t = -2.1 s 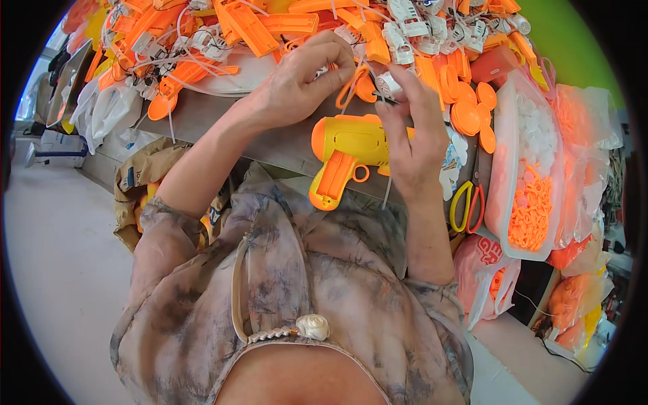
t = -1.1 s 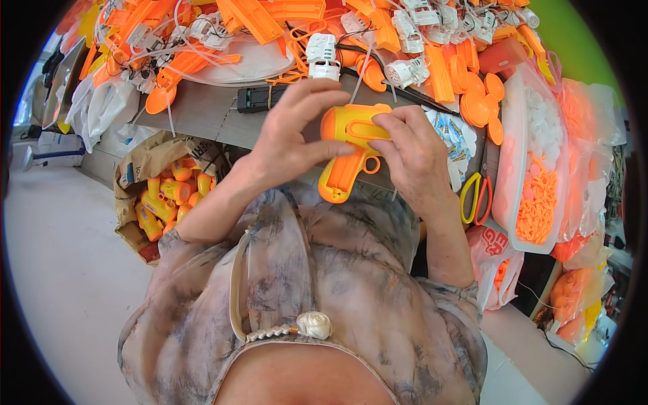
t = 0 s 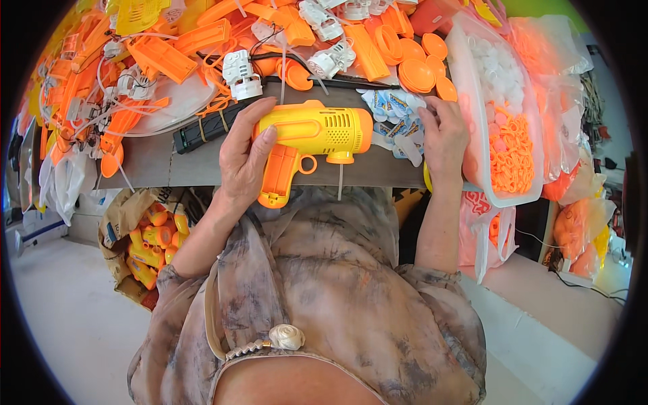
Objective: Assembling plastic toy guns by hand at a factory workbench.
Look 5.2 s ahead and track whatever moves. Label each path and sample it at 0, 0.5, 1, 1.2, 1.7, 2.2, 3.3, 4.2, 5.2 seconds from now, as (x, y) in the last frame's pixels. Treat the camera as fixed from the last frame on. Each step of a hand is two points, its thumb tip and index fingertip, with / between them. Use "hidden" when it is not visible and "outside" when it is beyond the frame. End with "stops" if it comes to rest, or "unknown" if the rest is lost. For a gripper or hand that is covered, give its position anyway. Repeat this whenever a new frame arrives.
yellow and orange toy gun: (307, 137) (307, 137) (320, 143) (320, 143) (320, 143) (320, 143) (293, 143) (294, 142) (303, 134)
blue logo sticker: hidden hidden (404, 92) (404, 96) (422, 85) (352, 116) (301, 132) (303, 135) (292, 128)
left hand: (271, 131)/(271, 107) (270, 131)/(261, 102) (333, 117)/(333, 82) (333, 119)/(333, 86) (361, 108)/(358, 79) (340, 107)/(323, 123) (271, 158)/(280, 135) (273, 163)/(288, 137) (277, 148)/(264, 110)
right hand: (424, 110)/(429, 100) (424, 103)/(424, 97) (414, 83)/(414, 86) (400, 91)/(406, 96) (430, 76)/(426, 80) (375, 119)/(383, 99) (321, 140)/(312, 103) (324, 154)/(323, 123) (342, 146)/(368, 102)

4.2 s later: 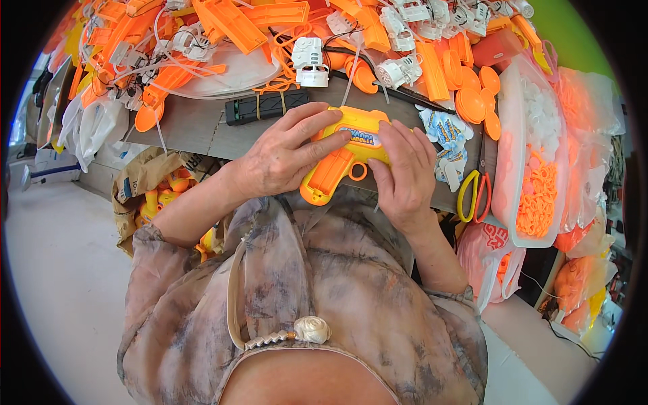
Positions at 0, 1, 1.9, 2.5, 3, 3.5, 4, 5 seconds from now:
yellow and orange toy gun: (351, 142) (363, 137) (375, 138) (367, 133) (367, 133) (367, 133) (367, 133) (363, 142)
orange oval trim ring: hidden hidden hidden hidden hidden (275, 74) (369, 164) (372, 135)
left hand: (322, 157)/(347, 136) (331, 144)/(331, 103) (268, 114)/(283, 87) (282, 105)/(276, 84) (270, 89)/(265, 89) (264, 75)/(259, 72) (346, 163)/(362, 151) (339, 156)/(354, 114)
right hand: (375, 160)/(385, 131) (396, 157)/(430, 122) (298, 152)/(295, 119) (446, 155)/(450, 144) (420, 155)/(423, 145) (407, 156)/(413, 143) (380, 170)/(381, 155) (386, 152)/(383, 131)

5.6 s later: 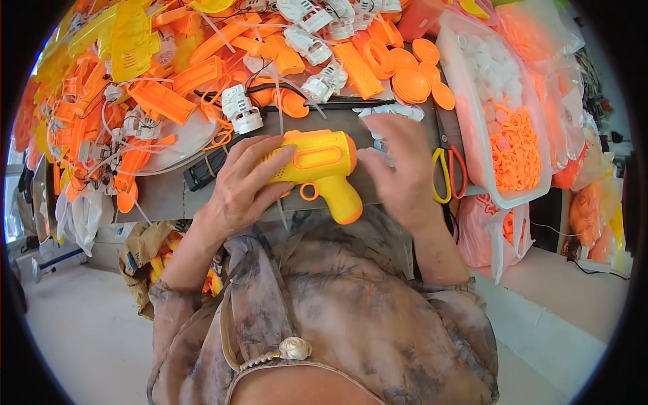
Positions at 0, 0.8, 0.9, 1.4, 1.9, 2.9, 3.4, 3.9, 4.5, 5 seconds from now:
blue logo sticker: hidden hidden (400, 121) (409, 125) (371, 135) (367, 137) (327, 156) (321, 158) stops
left hand: (288, 187)/(297, 152) (287, 185)/(273, 134) (290, 185)/(271, 134) (302, 188)/(293, 145) (370, 159)/(371, 137) (285, 184)/(293, 157) (285, 185)/(300, 161) (286, 186)/(300, 160) (280, 186)/(306, 166) (282, 184)/(304, 165)
right hand: (366, 151)/(370, 124) (399, 125)/(407, 126) (401, 121)/(408, 123) (409, 120)/(414, 121) (378, 147)/(378, 139) (383, 145)/(386, 125) (348, 161)/(347, 130) (338, 165)/(339, 130) (341, 165)/(343, 140) (336, 151)/(333, 137)

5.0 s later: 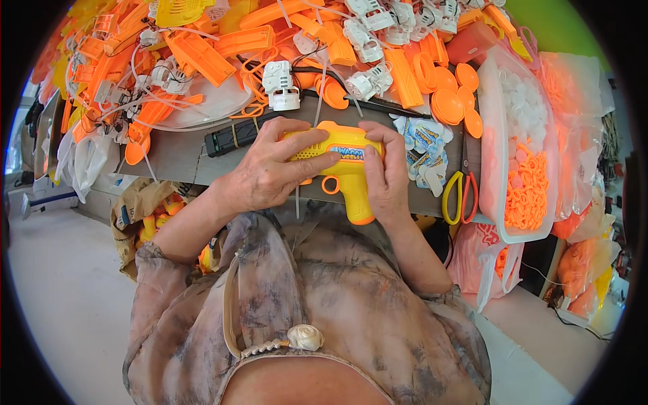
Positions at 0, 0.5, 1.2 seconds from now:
yellow and orange toy gun: (339, 160) (338, 174) (191, 222)
orange oval trim ring: (348, 153) (346, 176) hidden
blue logo sticker: (348, 153) (345, 177) hidden
left hand: (305, 170)/(333, 157) (319, 194)/(318, 136) (188, 231)/(193, 210)
right hand: (365, 151)/(366, 137) (369, 172)/(373, 130) (272, 241)/(261, 196)

